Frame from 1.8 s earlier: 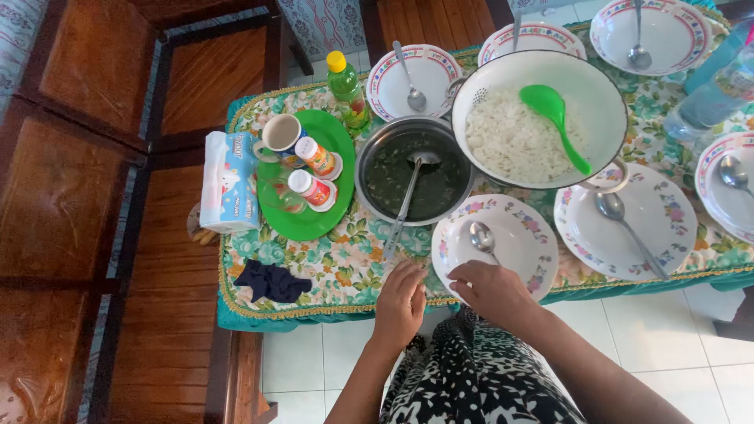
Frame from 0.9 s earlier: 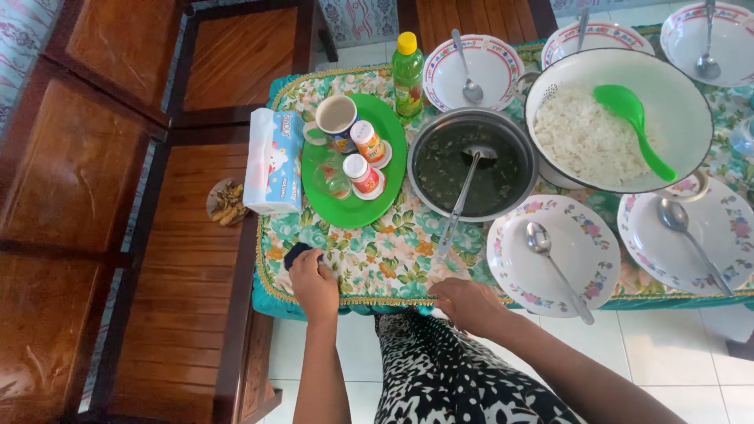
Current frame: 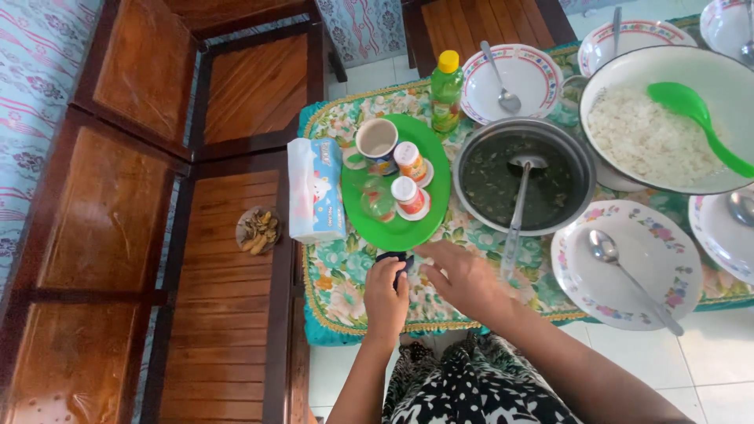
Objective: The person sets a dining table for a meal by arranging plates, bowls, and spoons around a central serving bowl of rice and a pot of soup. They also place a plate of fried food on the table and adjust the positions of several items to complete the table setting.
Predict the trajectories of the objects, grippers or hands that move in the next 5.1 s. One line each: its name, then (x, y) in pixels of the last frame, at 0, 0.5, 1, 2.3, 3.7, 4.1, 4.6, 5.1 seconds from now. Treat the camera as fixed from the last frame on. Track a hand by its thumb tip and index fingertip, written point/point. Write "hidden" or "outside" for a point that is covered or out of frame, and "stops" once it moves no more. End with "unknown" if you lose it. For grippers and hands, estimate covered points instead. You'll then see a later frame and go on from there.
dark navy cloth: (396, 264) (373, 273) (375, 270) (377, 269) (377, 285) (377, 285) (377, 285) (346, 276)
left hand: (401, 271)/(403, 265) (382, 281)/(384, 271) (384, 278)/(386, 269) (385, 277)/(386, 268) (369, 238)/(353, 211) (374, 228)/(359, 198) (360, 259)/(356, 236) (328, 288)/(325, 271)
right hand: (422, 267)/(415, 250) (388, 224)/(388, 220) (386, 221)/(383, 207) (403, 166)/(410, 142) (384, 224)/(385, 221) (378, 223)/(378, 215) (365, 268)/(365, 266) (352, 293)/(339, 280)

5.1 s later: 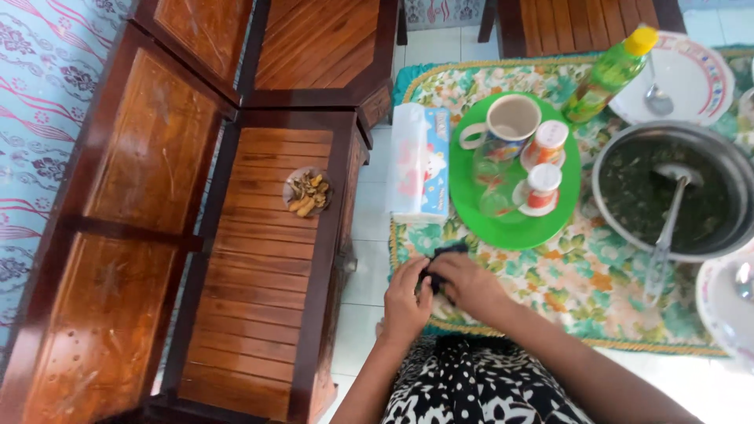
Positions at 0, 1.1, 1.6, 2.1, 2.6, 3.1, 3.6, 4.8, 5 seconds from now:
dark navy cloth: (441, 266) (416, 263) stops
glass plate of fried food: (306, 192) (306, 192) (306, 192) (306, 192) (306, 192) (304, 206) (282, 213) (244, 242) (271, 252)
left hand: (429, 278)/(428, 259) (305, 296)/(309, 283) (279, 278)/(282, 271) (309, 247)/(310, 243) (314, 236)/(315, 232) (286, 226)/(284, 221) (266, 233)/(266, 219) (224, 280)/(226, 253) (246, 287)/(250, 258)
right hand: (442, 285)/(430, 269) (314, 292)/(313, 280) (293, 279)/(295, 276) (320, 232)/(323, 231) (323, 216)/(327, 216) (325, 222)/(326, 217) (315, 224)/(314, 221) (297, 253)/(291, 262) (326, 267)/(316, 274)

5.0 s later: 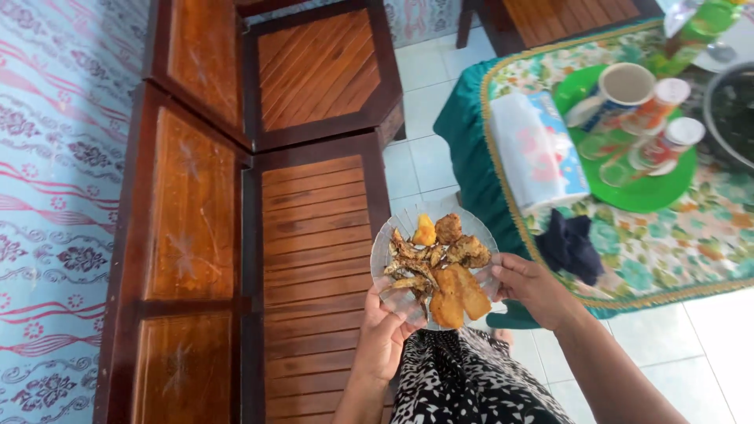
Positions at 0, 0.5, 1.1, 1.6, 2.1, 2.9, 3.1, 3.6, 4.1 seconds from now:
glass plate of fried food: (436, 265) (590, 284) outside outside outside outside outside outside outside
left hand: (404, 313)/(390, 282) (527, 325)/(502, 288) (659, 335)/(619, 296) (679, 308)/(655, 269) (721, 290)/(694, 251) outside outside outside outside
right hand: (493, 268)/(479, 278) (637, 288)/(614, 295) outside/(748, 318) outside outside outside outside outside outside

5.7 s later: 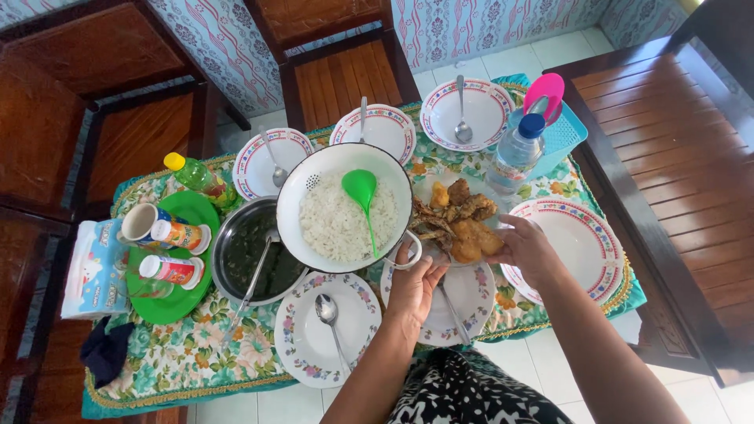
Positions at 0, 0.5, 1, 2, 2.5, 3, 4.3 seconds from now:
glass plate of fried food: (455, 219) (448, 212) (443, 201) stops
white serving bowl of rice: (344, 207) (344, 207) (344, 207) (344, 207) (344, 207) (351, 205) (359, 203)
left hand: (430, 257)/(413, 235) (428, 255)/(404, 236) (428, 259)/(405, 238) (407, 266)/(401, 250) (339, 305)/(334, 285) (295, 244)/(282, 231) (221, 290)/(228, 289)
right hand: (505, 232)/(499, 214) (495, 234)/(484, 213) (479, 212)/(484, 198) (478, 216)/(478, 212) (472, 226)/(487, 199) (401, 221)/(415, 198) (304, 321)/(291, 312)

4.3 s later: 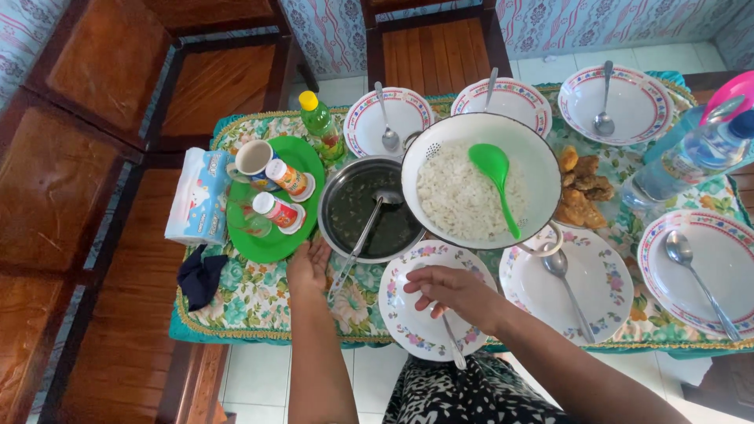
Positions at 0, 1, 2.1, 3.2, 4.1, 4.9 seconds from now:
white serving bowl of rice: (481, 180) (481, 180) (481, 180) (471, 182) (458, 183) (458, 183)
steel pot of green soup: (372, 208) (364, 205) (358, 215) (348, 217) stops
left hand: (305, 243)/(309, 244) (314, 243)/(317, 240) (315, 240)/(310, 233) (409, 201)/(397, 186) (417, 262)/(410, 253) (506, 258)/(499, 242)
right hand: (425, 289)/(407, 277) (406, 262)/(408, 241) (393, 264)/(398, 237) (490, 240)/(483, 244) (560, 268)/(546, 250) (613, 277)/(606, 254)

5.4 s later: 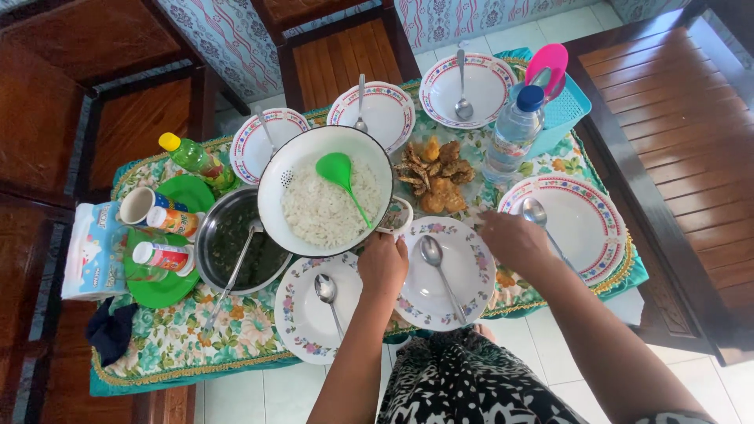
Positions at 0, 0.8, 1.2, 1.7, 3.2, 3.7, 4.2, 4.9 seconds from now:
left hand: (401, 241)/(390, 240) (394, 242)/(393, 234) (402, 228)/(390, 210) (406, 212)/(399, 215) (407, 222)/(401, 237) (407, 223)/(398, 221) (411, 224)/(401, 210) (445, 246)/(410, 221)
right hand: (498, 239)/(481, 226) (479, 251)/(474, 239) (469, 207)/(465, 195) (422, 135)/(420, 125) (476, 211)/(481, 219) (473, 203)/(477, 201) (481, 199)/(480, 199) (552, 147)/(552, 126)

